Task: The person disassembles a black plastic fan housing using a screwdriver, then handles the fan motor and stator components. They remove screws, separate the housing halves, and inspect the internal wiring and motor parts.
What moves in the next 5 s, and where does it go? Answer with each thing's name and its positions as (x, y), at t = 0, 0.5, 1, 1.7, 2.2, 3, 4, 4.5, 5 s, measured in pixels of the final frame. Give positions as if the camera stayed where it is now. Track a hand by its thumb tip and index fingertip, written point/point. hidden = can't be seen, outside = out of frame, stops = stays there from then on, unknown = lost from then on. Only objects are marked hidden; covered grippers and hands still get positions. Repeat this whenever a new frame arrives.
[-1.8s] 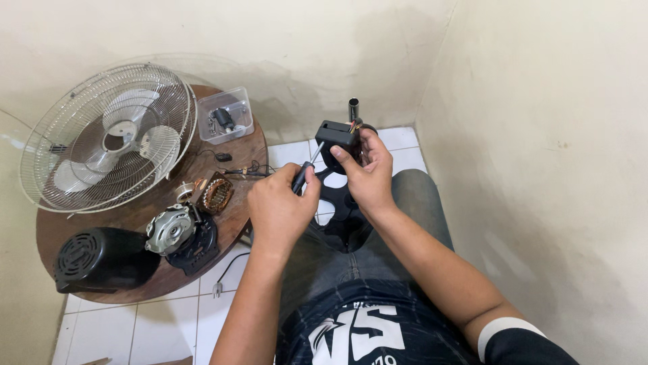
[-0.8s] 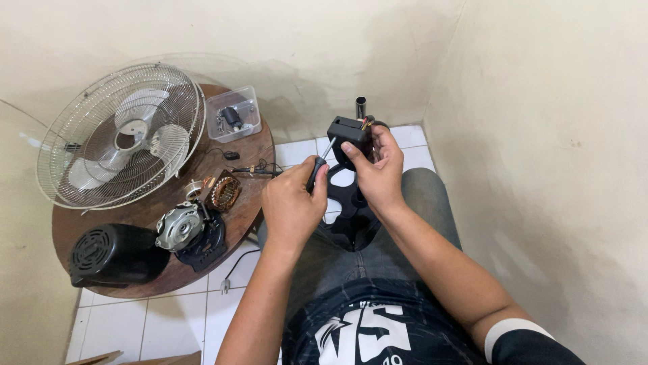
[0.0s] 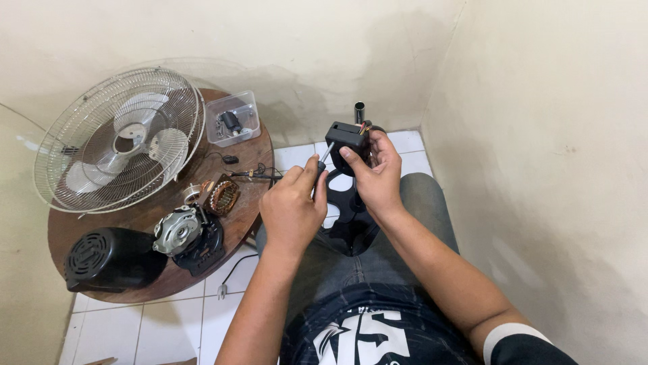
left hand: (325, 174)/(318, 156) (323, 175)/(318, 161) (323, 175)/(314, 183) (326, 173)/(316, 169) (321, 170)/(316, 177) (323, 174)/(312, 182) (323, 176)/(309, 183) (320, 165)/(321, 154) (321, 181)/(321, 148)

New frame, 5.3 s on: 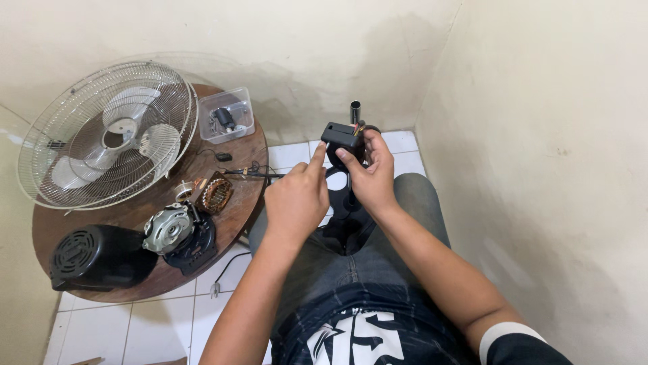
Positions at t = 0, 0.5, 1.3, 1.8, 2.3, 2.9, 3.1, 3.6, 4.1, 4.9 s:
black-handled screwdriver: (317, 162) (319, 167) (323, 159) (322, 164) (321, 162) (330, 172) (327, 169) (324, 155) (320, 171) (322, 158)
black plastic fan control box: (343, 145) (348, 147) (354, 141) (350, 144) (346, 148) (354, 157) (352, 150) (349, 141) (351, 144) (346, 145)
left hand: (322, 174)/(321, 144) (316, 168)/(319, 165) (322, 175)/(330, 157) (330, 160)/(340, 150) (320, 180)/(320, 149) (327, 176)/(332, 167) (328, 173)/(330, 162) (321, 178)/(325, 157) (320, 161)/(340, 159) (319, 173)/(319, 149)
right hand: (338, 150)/(349, 132) (344, 151)/(359, 135) (349, 148)/(365, 132) (345, 153)/(363, 136) (342, 155)/(356, 134) (350, 165)/(368, 149) (348, 157)/(367, 142) (344, 151)/(362, 134) (348, 155)/(365, 138) (341, 154)/(359, 137)

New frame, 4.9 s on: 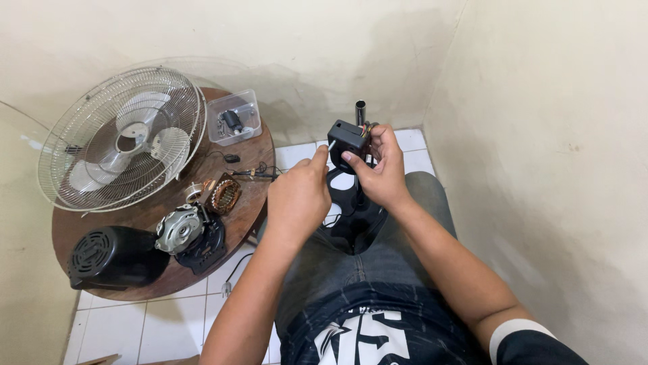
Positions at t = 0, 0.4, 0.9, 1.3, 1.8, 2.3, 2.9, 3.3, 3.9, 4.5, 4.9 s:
black-handled screwdriver: (325, 157) (315, 165) (311, 174) (316, 172) (314, 177) (332, 181) (336, 203) (320, 190) (311, 200) (325, 216) (285, 199)
black plastic fan control box: (349, 144) (353, 156) (348, 167) (340, 162) (335, 163) (346, 163) (368, 173) (339, 209) (328, 237) (310, 230) (310, 230)
black sleeved wiring cable: (263, 176) (263, 176) (263, 176) (263, 176) (263, 176) (263, 176) (263, 176) (263, 176) (278, 164) (281, 148) (272, 160)
left hand: (323, 172)/(322, 149) (313, 181)/(313, 161) (333, 179)/(322, 158) (336, 178)/(329, 163) (329, 176)/(327, 164) (364, 191)/(341, 163) (352, 200)/(349, 185) (311, 182)/(329, 176) (327, 202)/(328, 188) (330, 224)/(331, 212) (292, 201)/(294, 188)
right hand: (344, 153)/(362, 136) (355, 154)/(365, 137) (365, 150)/(353, 145) (362, 147)/(347, 137) (360, 166)/(357, 149) (373, 154)/(351, 153) (396, 155)/(361, 150) (356, 225)/(340, 195) (366, 240)/(352, 222) (332, 179)/(323, 178) (329, 224)/(323, 223)

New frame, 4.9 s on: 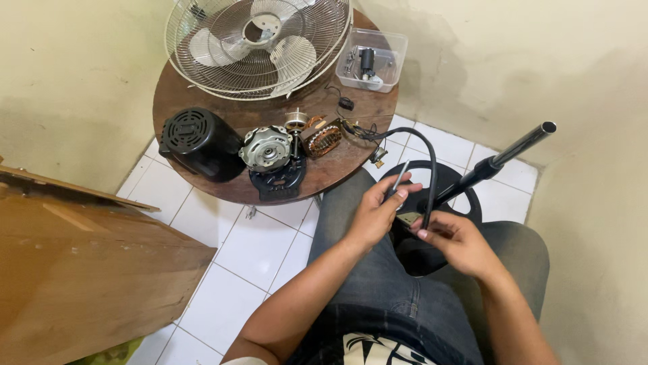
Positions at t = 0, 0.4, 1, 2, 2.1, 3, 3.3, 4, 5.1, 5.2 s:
black-handled screwdriver: (395, 186) (375, 175) (365, 162) (341, 140) (350, 146) (385, 115) (378, 101) (367, 98) stops
black sleeved wiring cable: (429, 150) (397, 171) (385, 162) (371, 147) (370, 147) (379, 153) (375, 153) (368, 143) hidden hidden
left hand: (403, 193)/(409, 178) (395, 179)/(389, 172) (375, 170)/(375, 164) (346, 149)/(344, 138) (354, 151)/(350, 140) (372, 144)/(371, 137) (369, 148)/(370, 143) (335, 142)/(337, 133) (325, 156)/(323, 131) (322, 157)/(324, 133)
right hand: (421, 234)/(415, 228) (403, 255)/(397, 250) (384, 203)/(383, 190) (368, 167)/(377, 153) (368, 168)/(377, 151) (395, 134)/(395, 127) (389, 114)/(391, 108) (380, 107)/(390, 91) (340, 149)/(329, 124) (341, 151)/(332, 126)

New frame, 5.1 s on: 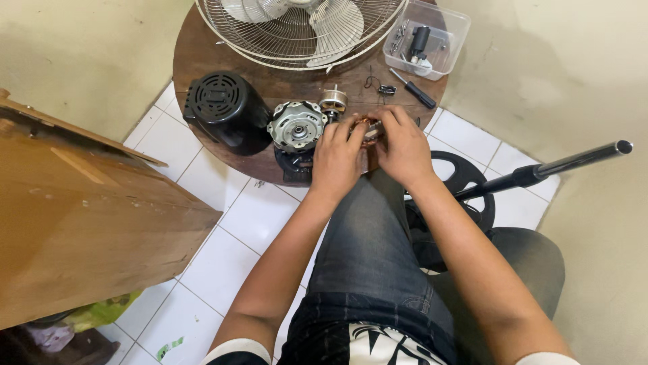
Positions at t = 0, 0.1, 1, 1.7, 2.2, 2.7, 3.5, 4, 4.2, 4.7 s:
copper-wound stator: (369, 131) (370, 132) (371, 143) (371, 149) (373, 148) (370, 148) (370, 148) (371, 148) (371, 147) (379, 146)
metal rotor with shaft: (333, 100) (333, 100) (333, 100) (333, 100) (333, 100) (333, 100) (337, 93) (347, 86) (358, 80) (369, 130)
left hand: (361, 149)/(364, 121) (357, 149)/(365, 123) (362, 170)/(369, 150) (362, 178)/(370, 157) (379, 182)/(369, 158) (340, 121)/(333, 103) (351, 97)/(324, 89) (358, 76)/(339, 77) (360, 62)/(349, 70) (387, 129)/(373, 110)
right hand: (379, 143)/(373, 115) (380, 146)/(376, 117) (391, 165)/(384, 148) (393, 169)/(386, 154) (389, 172)/(386, 152) (390, 169)/(387, 153) (392, 144)/(393, 135) (398, 140)/(400, 132) (398, 140)/(402, 131) (402, 137)/(386, 131)

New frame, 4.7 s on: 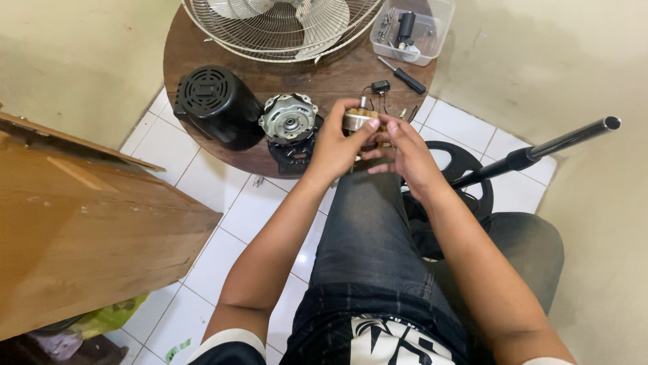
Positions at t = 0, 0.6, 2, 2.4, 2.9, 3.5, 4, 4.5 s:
metal rotor with shaft: (360, 121) (386, 129) (589, 184) (615, 252) (602, 257) (588, 281) (577, 301) (568, 276)
silver motor end cover: (289, 118) (288, 120) (568, 166) outside outside outside outside outside
left hand: (379, 118)/(364, 100) (314, 141)/(303, 118) (423, 123)/(427, 131) (494, 149)/(495, 158) (487, 153)/(510, 163) (513, 194)/(533, 213) (553, 214)/(557, 206) (535, 330)/(553, 217)
right hand: (394, 126)/(378, 121) (404, 111)/(378, 122) (607, 175)/(573, 164) (616, 253)/(610, 238) (600, 262)/(605, 240) (589, 308)/(574, 227) (586, 278)/(570, 236) (572, 268)/(550, 255)

